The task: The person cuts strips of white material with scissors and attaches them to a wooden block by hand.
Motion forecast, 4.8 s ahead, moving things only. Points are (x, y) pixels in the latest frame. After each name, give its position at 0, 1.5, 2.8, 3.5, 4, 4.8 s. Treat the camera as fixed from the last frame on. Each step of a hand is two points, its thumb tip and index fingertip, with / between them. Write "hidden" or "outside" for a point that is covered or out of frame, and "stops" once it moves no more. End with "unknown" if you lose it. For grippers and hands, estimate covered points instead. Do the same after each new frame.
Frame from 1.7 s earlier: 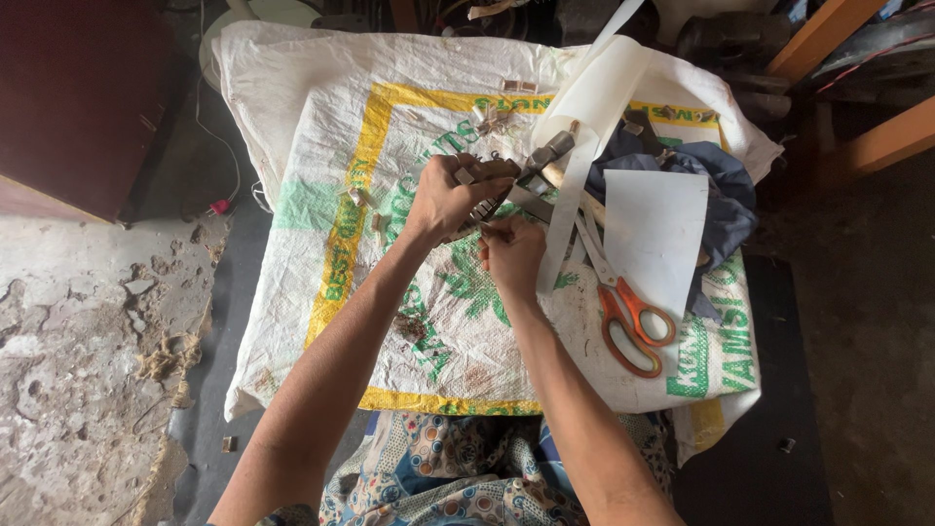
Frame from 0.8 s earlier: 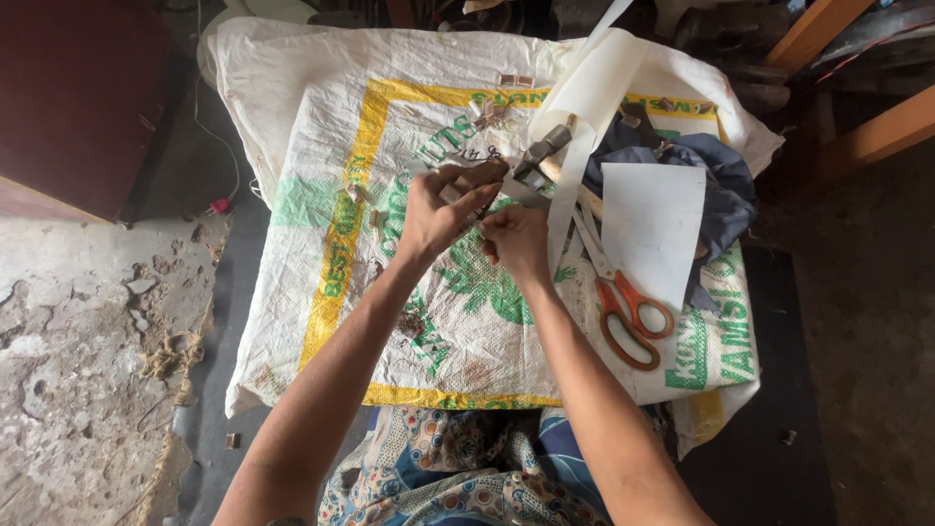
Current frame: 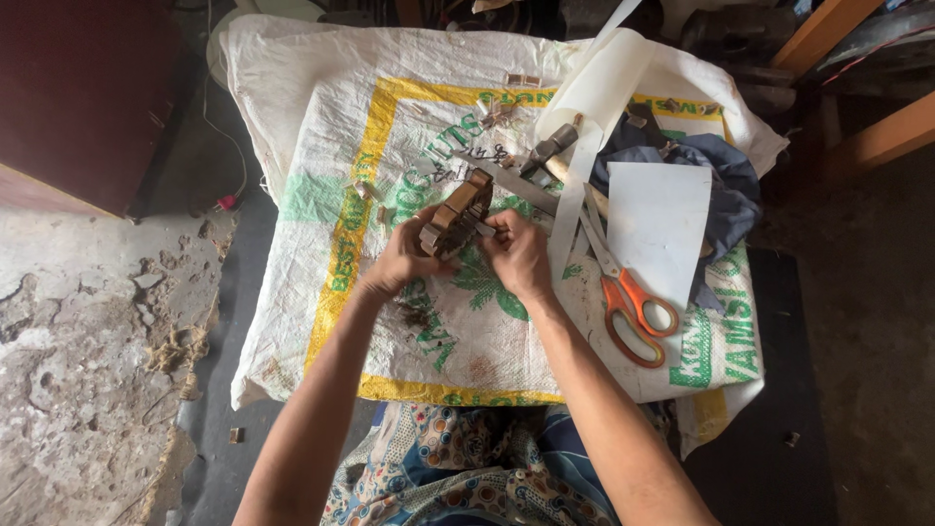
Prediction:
left hand: (443, 270)/(450, 207) (447, 230)/(453, 213) (446, 228)/(454, 214) (457, 233)/(460, 220) (448, 224)/(458, 222) (444, 215)/(450, 209)

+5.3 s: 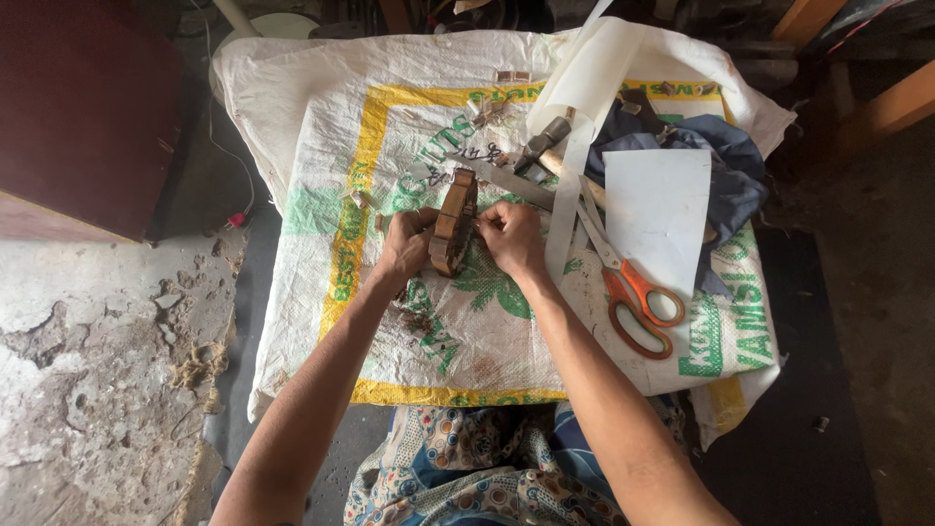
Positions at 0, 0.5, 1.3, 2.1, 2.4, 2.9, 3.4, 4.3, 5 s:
brown ring-shaped block (motor stator): (453, 222) (453, 226) (453, 222) (451, 223) (458, 217) (461, 207) (465, 199) (467, 219) (467, 219)
long narrow white strip: (567, 193) (567, 193) (567, 193) (567, 193) (567, 193) (567, 193) (567, 193) (567, 193) (588, 158)
small white insulation piece: hidden hidden hidden hidden hidden (479, 222) (505, 251) hidden hidden
left hand: (445, 222)/(450, 217) (436, 221)/(440, 216) (443, 224)/(450, 217) (395, 192)/(424, 188) (442, 219)/(409, 174) (462, 220)/(461, 176) (465, 209)/(457, 161) (501, 265)/(504, 275) (501, 265)/(499, 277)
right hand: (482, 223)/(480, 222) (488, 222)/(479, 222) (487, 221)/(480, 223) (487, 227)/(485, 231) (486, 219)/(486, 227) (494, 221)/(492, 230) (525, 259)/(518, 264) (555, 269)/(559, 243) (583, 214)/(584, 211)

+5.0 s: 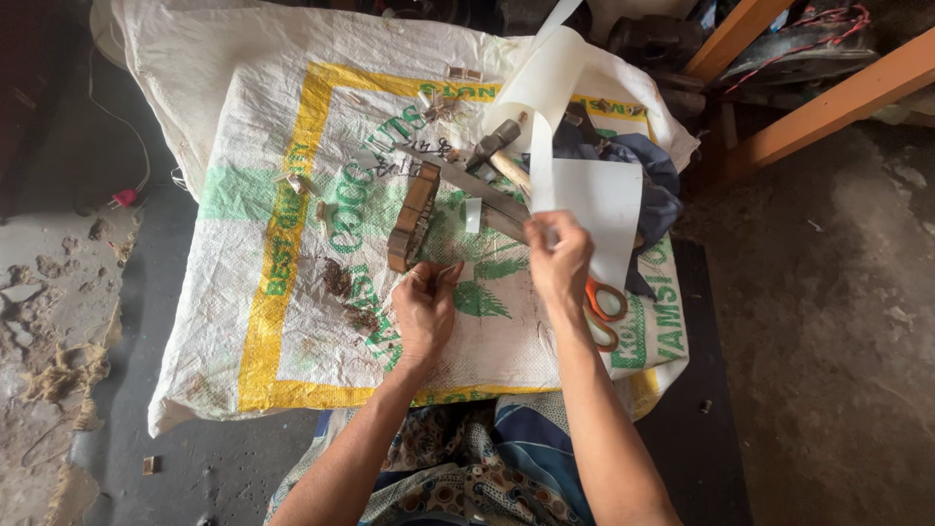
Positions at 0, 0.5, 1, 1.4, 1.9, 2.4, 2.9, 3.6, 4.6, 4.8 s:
orange-handled scissors: (587, 281) (587, 281) (551, 299) (548, 316) (544, 324) (544, 319) (499, 308) (507, 300) (513, 304) (514, 296)
long narrow white strip: (542, 168) (510, 201) (510, 201) (510, 201) (510, 201) (510, 186) stops
small white insulation piece: hidden hidden (479, 256) (477, 248) (478, 240) (480, 234) (483, 241) (489, 245) stops
left hand: (453, 268)/(450, 280) (459, 253)/(460, 264) (467, 254)/(467, 257) (461, 247)/(462, 250) (466, 237)/(470, 243) (463, 237)/(467, 240) (470, 246)/(471, 249) (477, 247)/(481, 248) stops
right hand: (533, 220)/(533, 218) (537, 287)/(560, 258) (575, 337)/(579, 289) (570, 352)/(573, 308) (567, 355)/(574, 315) (547, 358)/(556, 323) (505, 347)/(511, 310) (513, 337)/(515, 306) (522, 343)/(522, 311) (521, 336)/(522, 304)

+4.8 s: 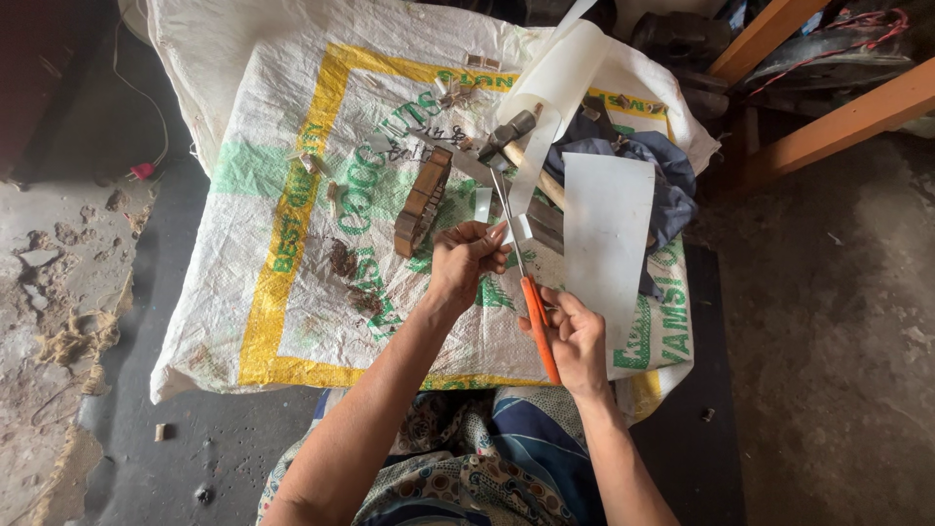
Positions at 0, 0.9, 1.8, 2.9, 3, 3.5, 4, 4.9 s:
orange-handled scissors: (527, 281) (538, 255) (538, 244) stops
small white insulation piece: (504, 231) (490, 246) (503, 266) (504, 273) (503, 275) (501, 279) stops
left hand: (496, 235)/(500, 234) (491, 249)/(491, 247) (491, 270)/(492, 269) (496, 271)/(495, 271) (496, 272)/(494, 273) (493, 275)/(493, 275) (501, 282)/(495, 279) (507, 281)/(491, 285)
right hand: (532, 322)/(534, 290) (540, 293)/(562, 260) (510, 268)/(506, 269) (505, 272)/(502, 263) (504, 273)/(502, 267) (503, 273)/(503, 272) (511, 273)/(504, 273) (501, 280)/(501, 278)

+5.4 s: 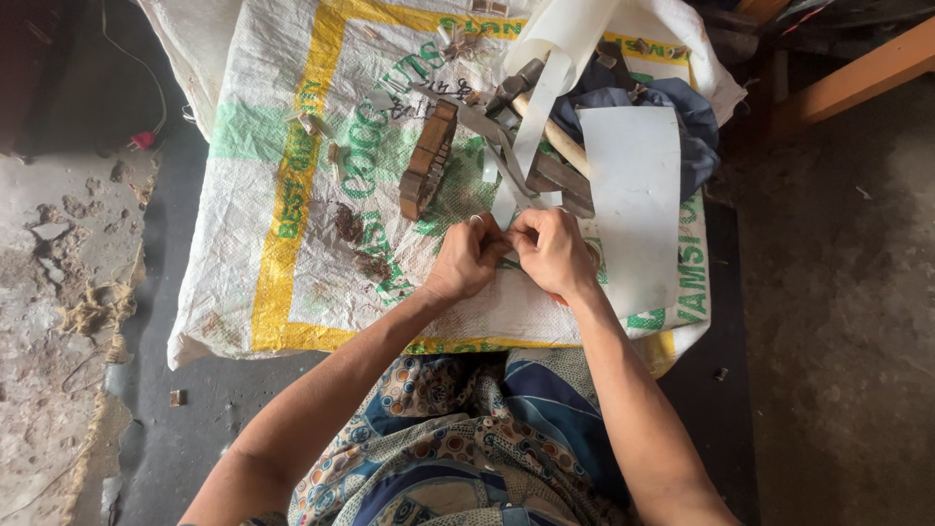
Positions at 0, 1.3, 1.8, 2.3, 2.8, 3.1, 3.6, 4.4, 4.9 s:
orange-handled scissors: (529, 199) (529, 199) (529, 199) (529, 199) (527, 198) (597, 160) (559, 128) (558, 138) (558, 138)
short serrated metal blade: hidden hidden hidden hidden hidden hidden hidden (506, 195) (503, 219)
left hand: (503, 246)/(494, 244) (490, 262)/(493, 260) (498, 280)/(490, 275) (490, 239)/(490, 242) (474, 221)/(478, 222) (474, 231)/(489, 218) (481, 213)/(490, 199) (463, 217)/(483, 187) (483, 220)/(490, 218)
right hand: (512, 234)/(510, 238) (501, 246)/(507, 254) (509, 273)/(504, 274) (501, 230)/(501, 236) (530, 200)/(536, 190) (602, 140)/(618, 121) (552, 116)/(576, 83) (532, 203)/(525, 176) (536, 213)/(523, 202)

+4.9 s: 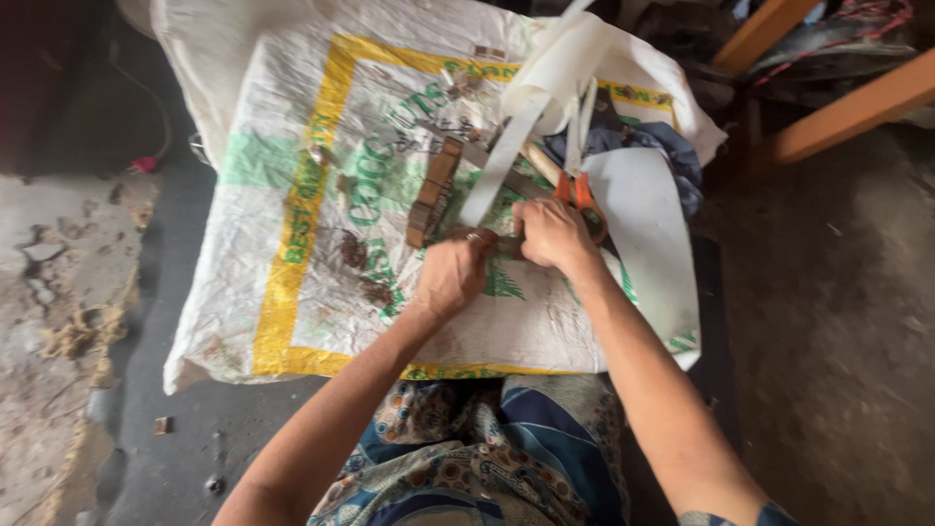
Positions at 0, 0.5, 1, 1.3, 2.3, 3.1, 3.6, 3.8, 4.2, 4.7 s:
long narrow white strip: (500, 158) (500, 158) (500, 158) (500, 158) (500, 158) (504, 160) (500, 152) (506, 168) (520, 172) (522, 176)
short serrated metal blade: (505, 244) (546, 207) (559, 236) (570, 225) (555, 236) hidden hidden hidden hidden hidden
left hand: (487, 245)/(493, 243) (491, 245)/(491, 244) (493, 238)/(507, 232) (502, 272)/(506, 258) (512, 268)/(512, 239) (479, 251)/(477, 253) (462, 235)/(466, 238) (472, 233)/(476, 237) (484, 232)/(490, 233) (498, 238)/(492, 249)
right hand: (537, 239)/(524, 229) (546, 219)/(542, 206) (564, 217)/(569, 222) (546, 252)/(548, 251) (571, 265)/(560, 239) (482, 189)/(502, 192) (484, 181)/(495, 171) (490, 210)/(497, 195) (506, 226)/(507, 224) (508, 243)/(511, 217)

